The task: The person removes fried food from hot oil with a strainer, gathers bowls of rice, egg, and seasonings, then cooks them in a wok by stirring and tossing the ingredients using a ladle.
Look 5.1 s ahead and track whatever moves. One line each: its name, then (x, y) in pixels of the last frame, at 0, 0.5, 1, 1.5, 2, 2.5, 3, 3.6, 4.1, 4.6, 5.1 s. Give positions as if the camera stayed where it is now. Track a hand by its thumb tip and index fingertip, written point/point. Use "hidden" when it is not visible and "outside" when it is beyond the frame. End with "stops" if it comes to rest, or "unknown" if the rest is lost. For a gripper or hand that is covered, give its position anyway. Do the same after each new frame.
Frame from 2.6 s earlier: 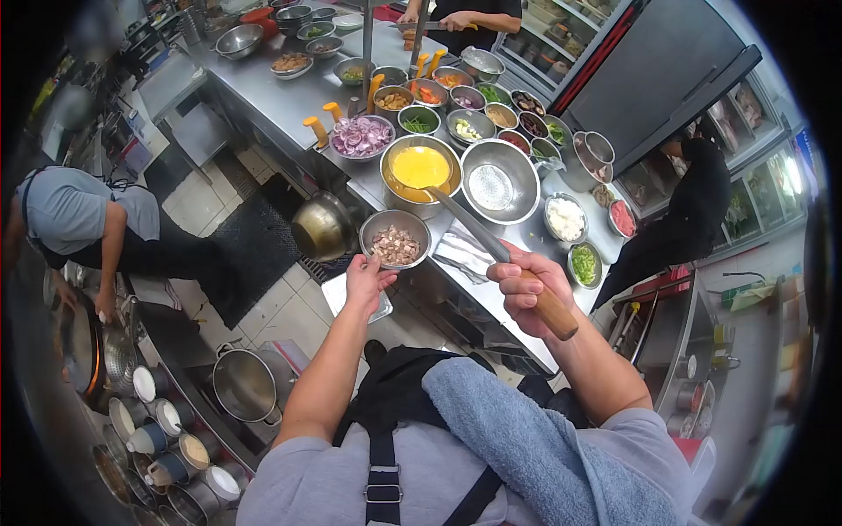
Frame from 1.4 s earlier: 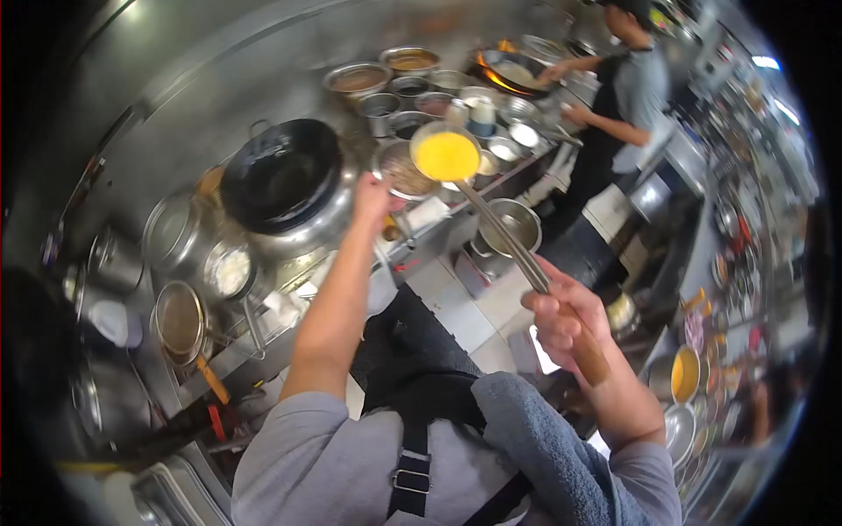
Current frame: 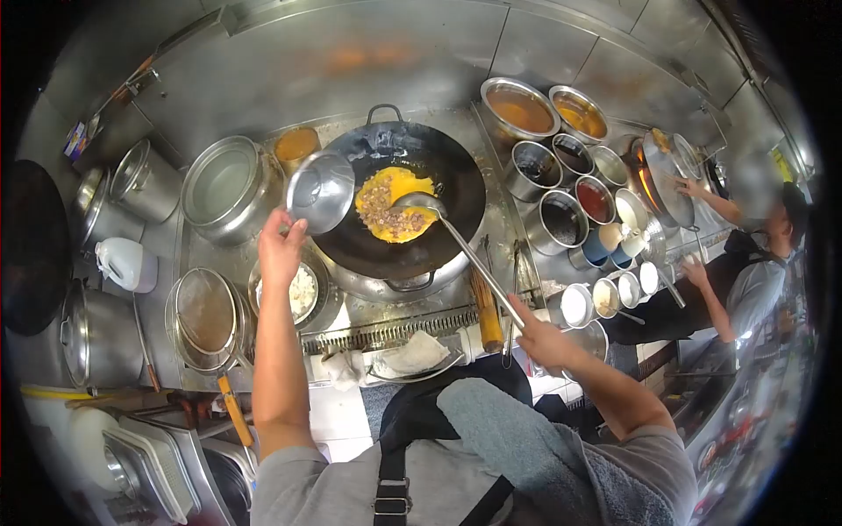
long steel ladle with wooden handle: (463, 247) (486, 252) (503, 274) (490, 262) (475, 243) (470, 271) (489, 338) hidden hidden hidden hidden
small steel bowl for chopped meat: (320, 192) (308, 260) (353, 315) (364, 328) (365, 314) (387, 248) (576, 349) outside outside stops
left hand: (303, 219)/(292, 227) (297, 301)/(291, 312) (355, 364)/(348, 372) (365, 374)/(359, 382) (355, 362)/(350, 368) (359, 286)/(346, 293) (543, 349)/(533, 349) outside outside outside outside
right hand: (523, 335)/(517, 289) (482, 312)/(485, 268) (489, 319)/(482, 279) (495, 271)/(477, 247) (460, 285)/(462, 247) (476, 309)/(479, 266) outside unknown

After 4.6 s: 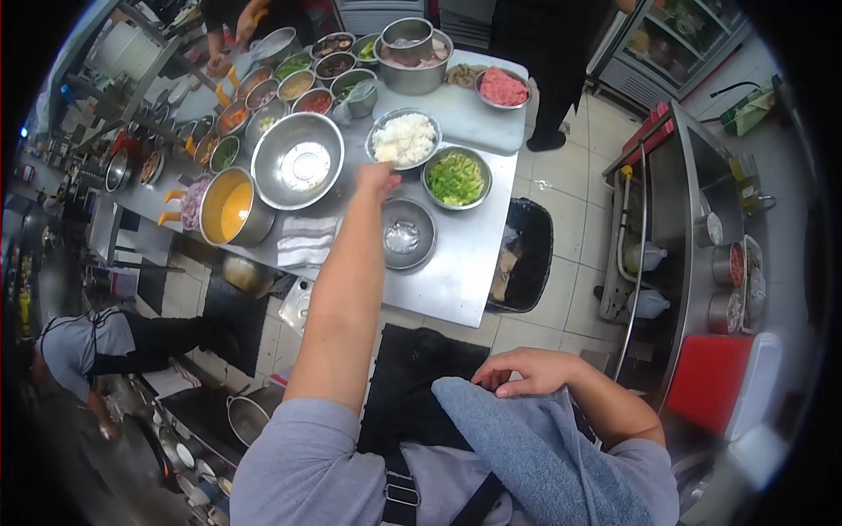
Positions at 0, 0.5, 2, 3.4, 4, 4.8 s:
steel rice bowl: (403, 139) (316, 186) outside outside outside outside
left hand: (392, 159)/(390, 161) (296, 222)/(294, 210) outside outside outside outside
right hand: (498, 393)/(478, 380) (449, 339)/(434, 328) outside outside outside outside

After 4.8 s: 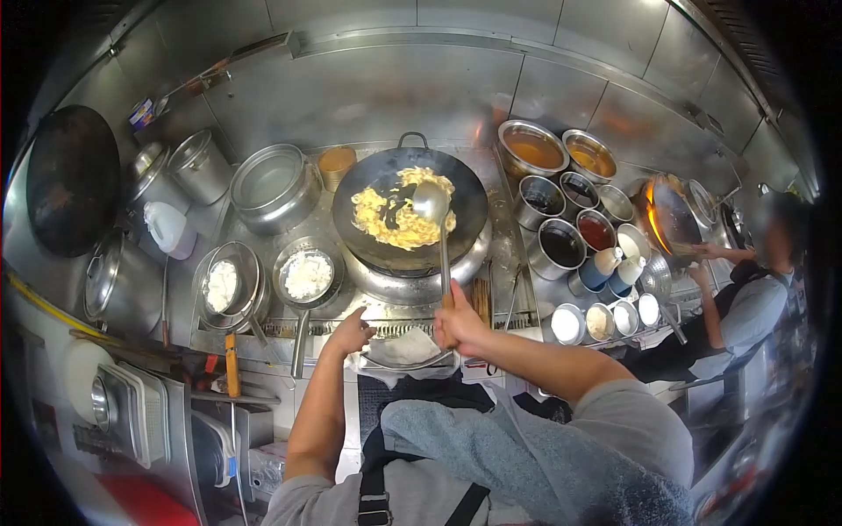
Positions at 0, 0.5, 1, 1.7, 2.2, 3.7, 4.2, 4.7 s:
long steel ladle with wooden handle: (443, 252) (439, 258) (443, 251) (479, 259) (465, 262) (466, 250) (439, 257) (435, 235)
black two-handled wok: (409, 208) (409, 208) (410, 209) (412, 261) (408, 242) (411, 209) stops
left hand: (370, 320)/(374, 327) (365, 316)/(359, 306) (408, 274)/(405, 255) (435, 353)/(420, 353) (430, 332)/(413, 332) outside outside outside
right hand: (436, 311)/(449, 278) (470, 298)/(470, 271) (495, 297)/(478, 258) (552, 322)/(528, 280) (525, 332)/(505, 292) (484, 296)/(488, 267) (469, 312)/(467, 278) (443, 277)/(447, 247)

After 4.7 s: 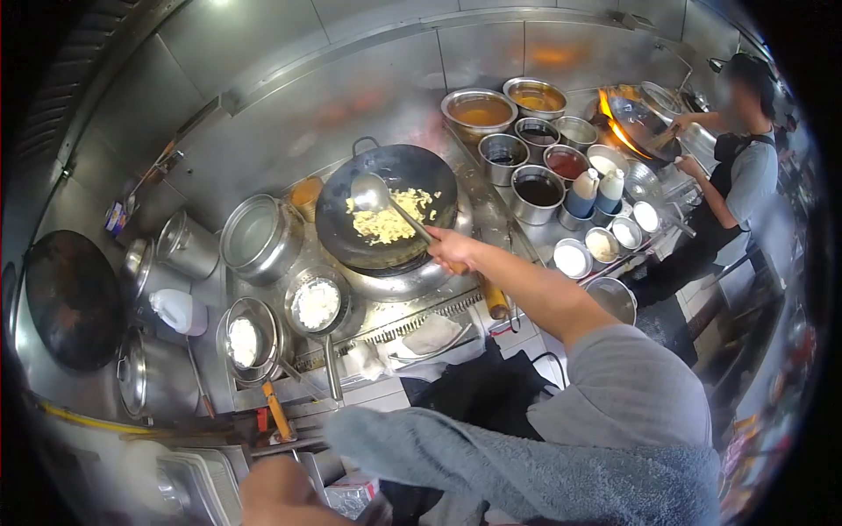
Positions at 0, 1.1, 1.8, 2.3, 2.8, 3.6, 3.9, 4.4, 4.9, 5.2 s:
long steel ladle with wooden handle: (410, 221) (408, 226) (471, 232) (471, 235) (434, 199) (433, 214) (413, 197) (452, 215) (445, 225) (443, 234)
left hand: outside (412, 258)/(408, 254) (420, 264)/(408, 274) (418, 262)/(410, 257) (430, 408)/(451, 372) (370, 316)/(379, 312) (407, 268)/(403, 261) (423, 263)/(417, 267) (426, 267)/(418, 272) (412, 269)/(403, 272)
right hand: (432, 255)/(427, 228) (449, 259)/(430, 228) (569, 237)/(527, 214) (560, 256)/(524, 229) (458, 249)/(457, 212) (465, 248)/(460, 225) (443, 237)/(434, 205) (522, 238)/(486, 217) (524, 239)/(487, 223) (527, 274)/(496, 244)

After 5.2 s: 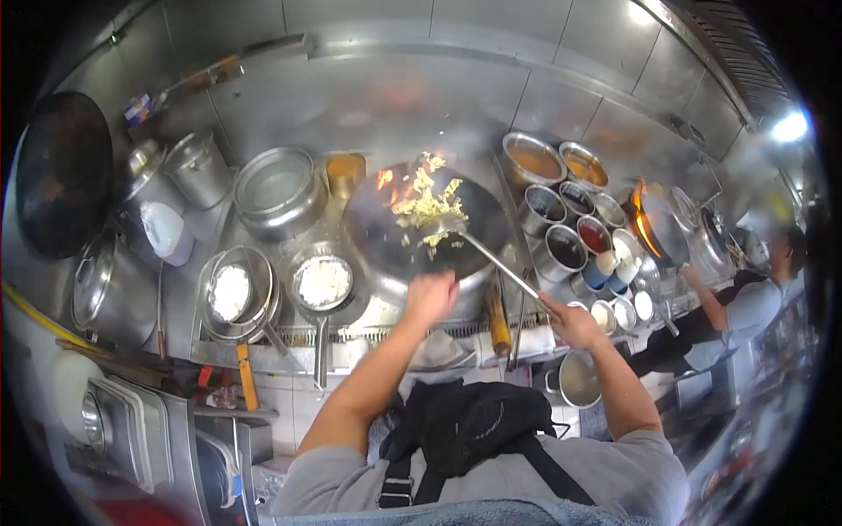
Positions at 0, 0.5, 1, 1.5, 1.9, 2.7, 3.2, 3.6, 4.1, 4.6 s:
long steel ladle with wooden handle: (497, 263) (494, 276) (513, 249) (546, 219) (529, 194) (462, 212) (480, 205) (457, 220) (445, 250) (445, 250)
steel rice bowl: (322, 283) (323, 281) (322, 257) (430, 207) (380, 180) (323, 247) (313, 267) (274, 343) outside outside
left hand: (458, 284)/(448, 285) (310, 303)/(308, 303) (315, 275)/(309, 266) (416, 207)/(415, 203) (370, 199)/(363, 205) (312, 276)/(311, 273) (303, 295)/(301, 296) (275, 372)/(275, 374) outside outside
right hand: (558, 323)/(542, 289) (532, 341)/(525, 303) (551, 319)/(549, 282) (586, 290)/(583, 254) (573, 265)/(556, 241) (498, 270)/(481, 242) (511, 264)/(499, 235) (499, 276)/(483, 257) (395, 264)/(381, 252) (315, 341)/(306, 334)

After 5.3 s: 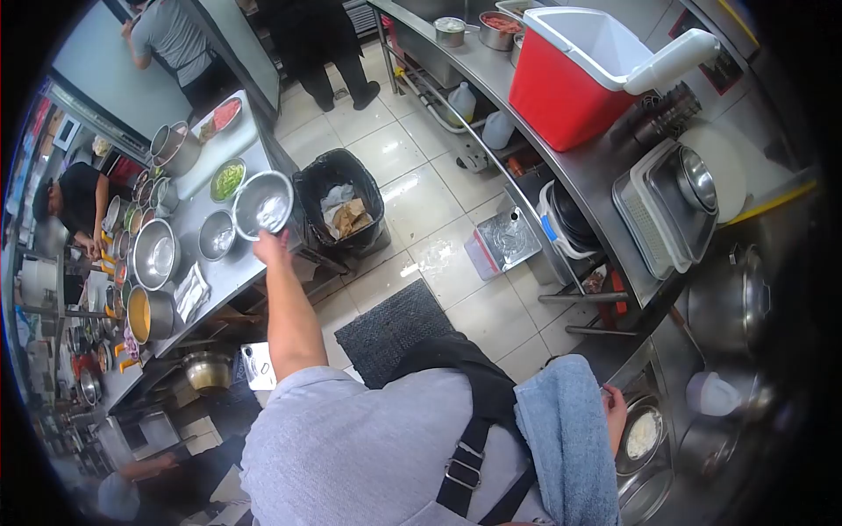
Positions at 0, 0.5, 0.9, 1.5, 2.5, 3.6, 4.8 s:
steel rice bowl: (642, 434) (642, 434) (642, 434) (637, 496) outside outside outside
steel rice bowl: (263, 205) (318, 231) hidden hidden hidden hidden hidden
left hand: (264, 225)/(266, 223) (575, 248)/(577, 249) (640, 433)/(636, 431) (640, 485)/(647, 484) outside outside outside
right hand: (605, 390)/(605, 382) (611, 416)/(615, 408) outside outside outside outside outside

